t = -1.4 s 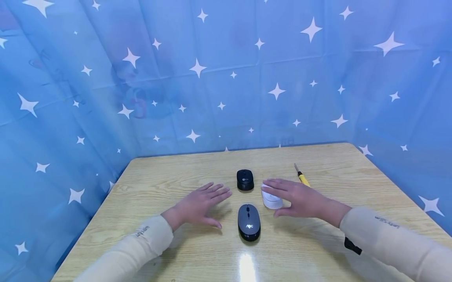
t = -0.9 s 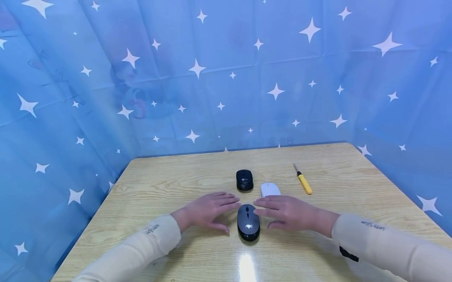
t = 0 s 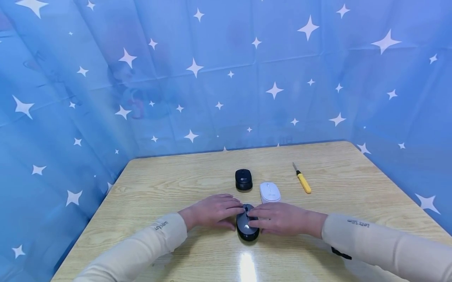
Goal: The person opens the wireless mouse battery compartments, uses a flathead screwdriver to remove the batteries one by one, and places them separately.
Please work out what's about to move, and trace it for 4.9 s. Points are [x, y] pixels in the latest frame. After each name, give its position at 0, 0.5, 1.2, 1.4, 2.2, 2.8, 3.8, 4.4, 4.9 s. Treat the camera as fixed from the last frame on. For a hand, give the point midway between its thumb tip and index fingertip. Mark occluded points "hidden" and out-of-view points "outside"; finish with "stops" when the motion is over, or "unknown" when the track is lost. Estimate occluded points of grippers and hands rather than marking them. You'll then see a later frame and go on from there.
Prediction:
gray and black wireless mouse: [247, 222] [247, 222] [246, 220] [245, 219] [245, 208] [245, 203] [246, 213] stops
left hand: [245, 220] [247, 219] [246, 217] [246, 216] [245, 208] [244, 200] [248, 210] [248, 214] [248, 214]
right hand: [261, 230] [260, 225] [259, 220] [259, 219] [257, 208] [257, 194] [260, 200] [258, 201] [252, 201]

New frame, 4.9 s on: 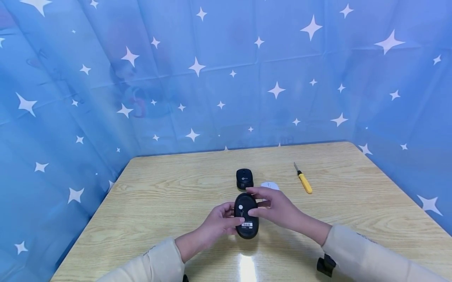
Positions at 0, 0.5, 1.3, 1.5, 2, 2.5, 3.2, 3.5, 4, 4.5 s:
curved black battery cover: [249, 200] [250, 202] [251, 200] [250, 199] [250, 193] [260, 188] [276, 199] [279, 209] [283, 220] [282, 221]
blue-purple battery: hidden hidden hidden hidden [252, 214] [250, 210] [248, 207] stops
right hand: [253, 200] [251, 205] [253, 201] [252, 199] [255, 193] [265, 187] [283, 201] [286, 212] [288, 222] [289, 224]

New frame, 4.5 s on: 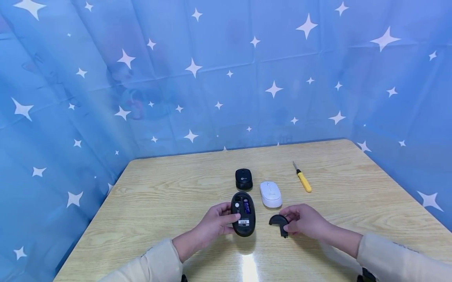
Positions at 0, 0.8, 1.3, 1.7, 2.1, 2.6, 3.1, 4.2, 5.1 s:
right hand: [288, 223] [290, 224] [291, 223] [292, 206] [299, 184] [309, 170] [314, 174] [308, 182] [309, 170]

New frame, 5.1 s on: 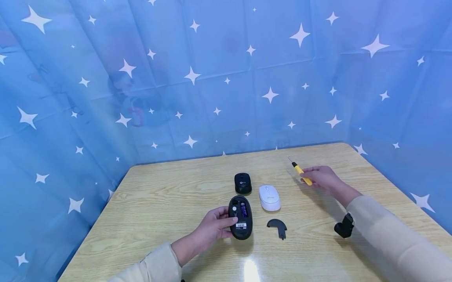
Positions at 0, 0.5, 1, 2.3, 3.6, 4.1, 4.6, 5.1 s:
gray and black wireless mouse: [240, 218] [240, 218] [240, 218] [241, 221] [243, 222] [242, 223] [244, 226] [244, 228]
yellow-handled flathead screwdriver: [299, 172] [294, 169] [284, 171] [261, 179] [244, 188] [241, 192] [246, 186] [250, 185]
blue-purple battery: [244, 210] [244, 210] [244, 211] [245, 214] [247, 215] [246, 215] [248, 219] [249, 221]
left hand: [243, 216] [243, 216] [243, 216] [244, 219] [246, 220] [246, 220] [247, 223] [248, 225]
right hand: [306, 173] [304, 171] [296, 170] [273, 169] [253, 188] [249, 192] [256, 176] [260, 175]

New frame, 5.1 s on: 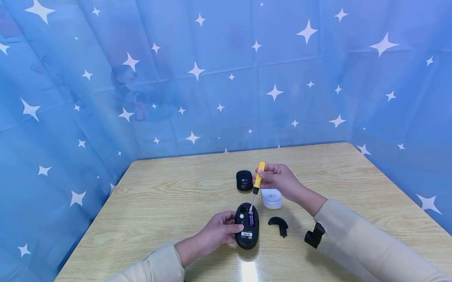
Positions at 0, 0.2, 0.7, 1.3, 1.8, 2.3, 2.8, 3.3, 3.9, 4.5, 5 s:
yellow-handled flathead screwdriver: [257, 184] [257, 186] [258, 189] [257, 188] [259, 183] [268, 175] [282, 170] [296, 170] [303, 177] [301, 183] [301, 184]
right hand: [263, 173] [263, 175] [263, 179] [263, 178] [265, 172] [273, 163] [290, 159] [306, 158] [309, 165] [307, 172] [306, 175]

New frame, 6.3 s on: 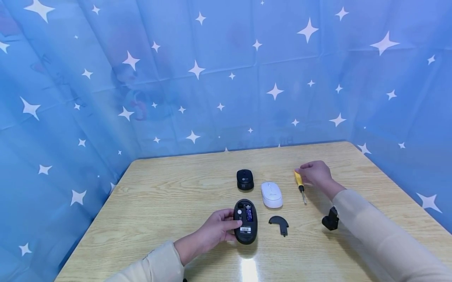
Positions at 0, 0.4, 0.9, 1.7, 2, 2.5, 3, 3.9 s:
blue-purple battery: [249, 213] [250, 212] [250, 213] [252, 215] [252, 216] [252, 214] [260, 201] [290, 201]
right hand: [304, 170] [284, 172] [266, 189] [256, 211] [256, 212] [256, 208] [265, 194] [292, 195]

